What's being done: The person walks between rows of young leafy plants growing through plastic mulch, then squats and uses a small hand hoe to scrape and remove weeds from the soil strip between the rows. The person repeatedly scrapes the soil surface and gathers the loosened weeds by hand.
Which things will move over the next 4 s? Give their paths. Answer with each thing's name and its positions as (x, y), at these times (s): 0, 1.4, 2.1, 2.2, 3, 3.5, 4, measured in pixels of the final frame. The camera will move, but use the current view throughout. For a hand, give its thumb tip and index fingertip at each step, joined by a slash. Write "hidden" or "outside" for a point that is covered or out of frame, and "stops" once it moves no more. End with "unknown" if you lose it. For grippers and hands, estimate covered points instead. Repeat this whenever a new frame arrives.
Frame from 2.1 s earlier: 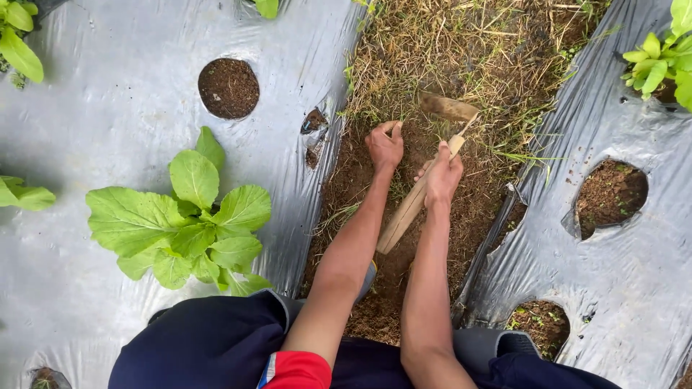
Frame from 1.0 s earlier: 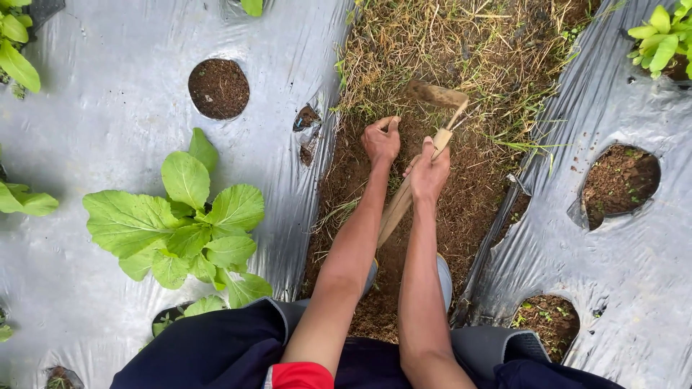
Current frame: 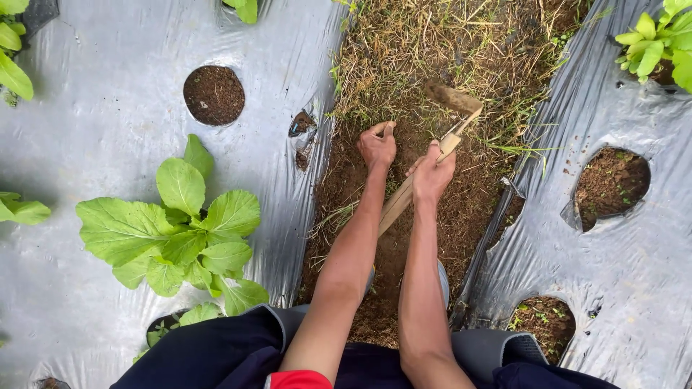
small hand hoe with wooden handle: (437, 158) (415, 159) (406, 173) (409, 167) (412, 184) (410, 156) (412, 159)
left hand: (389, 128)/(391, 125) (373, 134)/(375, 143) (365, 130)/(360, 128) (363, 131)/(362, 131) (371, 134)/(359, 130) (364, 139)/(361, 132) (373, 133)/(364, 132)
right hand: (436, 143)/(432, 147) (417, 135)/(410, 148) (405, 150)/(400, 162) (407, 145)/(403, 158) (406, 161)/(404, 177) (409, 138)/(405, 148) (412, 137)/(407, 148)

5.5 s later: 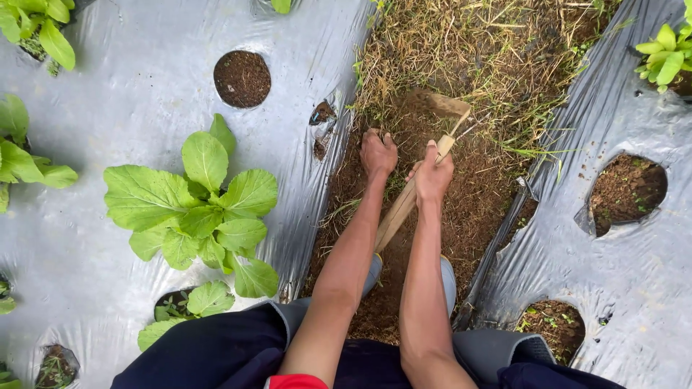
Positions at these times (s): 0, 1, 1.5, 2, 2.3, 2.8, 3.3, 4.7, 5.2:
small hand hoe with wooden handle: (431, 163) (431, 161) (428, 162) (428, 160) (426, 159) (423, 164) (417, 172) (424, 165) (430, 164)
left hand: (387, 137)/(380, 136) (385, 140)/(388, 138) (383, 128)/(374, 123) (384, 137)/(384, 135) (383, 143)/(385, 141) (385, 149)/(386, 148) (384, 146)/(382, 144) (382, 155)/(385, 151) (398, 167)/(394, 170)
right hand: (431, 144)/(426, 152) (433, 141)/(427, 151) (428, 144)/(424, 152) (430, 140)/(421, 151) (427, 138)/(421, 150) (423, 144)/(417, 158) (414, 152)/(412, 166) (424, 144)/(419, 158) (429, 142)/(425, 155)

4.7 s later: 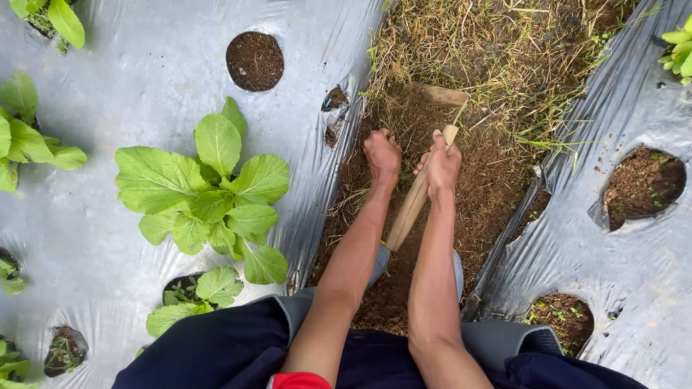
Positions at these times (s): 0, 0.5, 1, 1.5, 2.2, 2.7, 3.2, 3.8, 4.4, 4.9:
small hand hoe with wooden handle: (437, 155) (443, 153) (452, 154) (444, 160) (452, 158) (446, 159) (457, 156) (432, 159) (436, 149) (432, 134)
left hand: (392, 144)/(396, 140) (408, 157)/(404, 160) (391, 128)/(386, 125) (399, 142)/(394, 133) (404, 127)/(397, 118) (394, 134)/(387, 122) (394, 136)/(394, 126) (386, 135)/(385, 125) (376, 141)/(377, 132) (385, 138)/(388, 130)
right hand: (437, 133)/(431, 147) (442, 131)/(438, 143) (455, 133)/(446, 146) (445, 138)/(439, 150) (454, 137)/(447, 149) (445, 138)/(440, 148) (458, 133)/(452, 146) (429, 137)/(424, 150) (430, 130)/(427, 138) (425, 116)/(422, 122)

